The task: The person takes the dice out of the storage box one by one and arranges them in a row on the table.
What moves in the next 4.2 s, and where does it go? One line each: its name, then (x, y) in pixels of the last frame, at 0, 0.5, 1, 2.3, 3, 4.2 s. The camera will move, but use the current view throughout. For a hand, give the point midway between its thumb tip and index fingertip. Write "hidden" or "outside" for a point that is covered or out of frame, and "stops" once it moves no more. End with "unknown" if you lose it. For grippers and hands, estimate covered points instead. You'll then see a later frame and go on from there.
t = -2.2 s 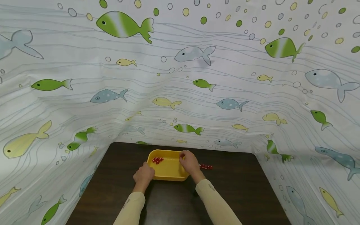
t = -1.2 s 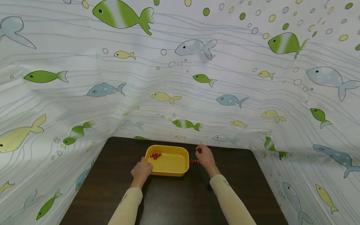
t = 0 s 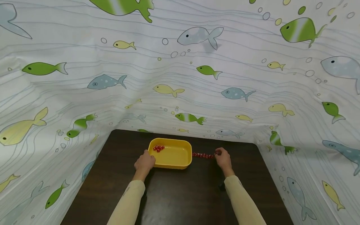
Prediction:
right hand: (214, 154) (214, 156) (212, 157) (188, 143) (159, 152) (160, 154)

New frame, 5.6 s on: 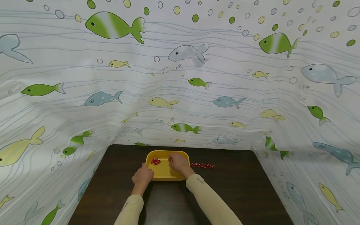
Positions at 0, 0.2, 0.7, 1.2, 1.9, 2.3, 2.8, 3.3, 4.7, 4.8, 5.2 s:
red die with white dots: (170, 159) (171, 158) (178, 155) (188, 154) (202, 156) (208, 158) (217, 161) (218, 164) hidden hidden (214, 166)
right hand: (167, 164) (166, 162) (173, 159) (183, 157) (196, 159) (202, 160) (212, 163) (214, 166) (209, 161) (206, 159) (189, 155)

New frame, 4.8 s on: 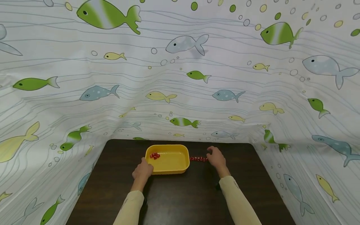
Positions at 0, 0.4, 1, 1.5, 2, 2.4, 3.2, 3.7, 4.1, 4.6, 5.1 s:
red die with white dots: hidden hidden hidden hidden hidden (157, 154) (162, 154) (166, 152) (173, 150) (183, 149) (195, 150)
right hand: (205, 153) (188, 150) (171, 152) (162, 156) (155, 157) (153, 157) (158, 160) (160, 156) (167, 154) (177, 153) (189, 150)

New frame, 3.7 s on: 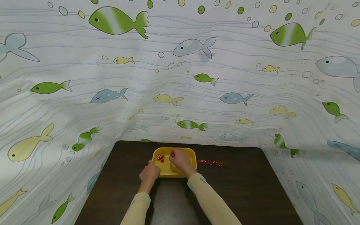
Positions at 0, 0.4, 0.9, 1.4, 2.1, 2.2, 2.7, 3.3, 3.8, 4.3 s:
red die with white dots: (173, 154) (179, 153) (190, 152) (202, 153) (218, 153) (220, 154) (227, 158) (228, 161) (225, 161) (224, 164)
right hand: (167, 158) (174, 156) (184, 156) (196, 153) (212, 154) (214, 155) (222, 159) (224, 164) stops

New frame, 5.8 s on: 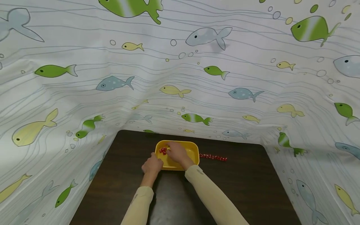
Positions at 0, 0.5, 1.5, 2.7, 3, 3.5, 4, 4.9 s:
red die with white dots: hidden hidden hidden (172, 152) (176, 152) (180, 151) (186, 145) (203, 141)
right hand: (163, 149) (157, 154) (160, 154) (168, 156) (173, 157) (177, 155) (180, 148) (196, 142)

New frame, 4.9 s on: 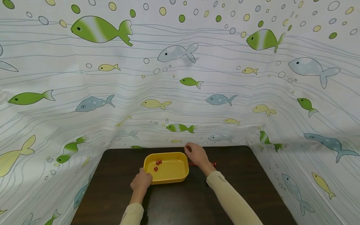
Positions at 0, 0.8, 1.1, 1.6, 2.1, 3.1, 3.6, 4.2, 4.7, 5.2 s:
red die with white dots: (188, 148) (214, 151) (220, 153) (224, 160) (219, 161) (217, 163) stops
right hand: (182, 150) (207, 151) (214, 153) (219, 162) (216, 163) (215, 162) (196, 155) (166, 164) (158, 164) (157, 163)

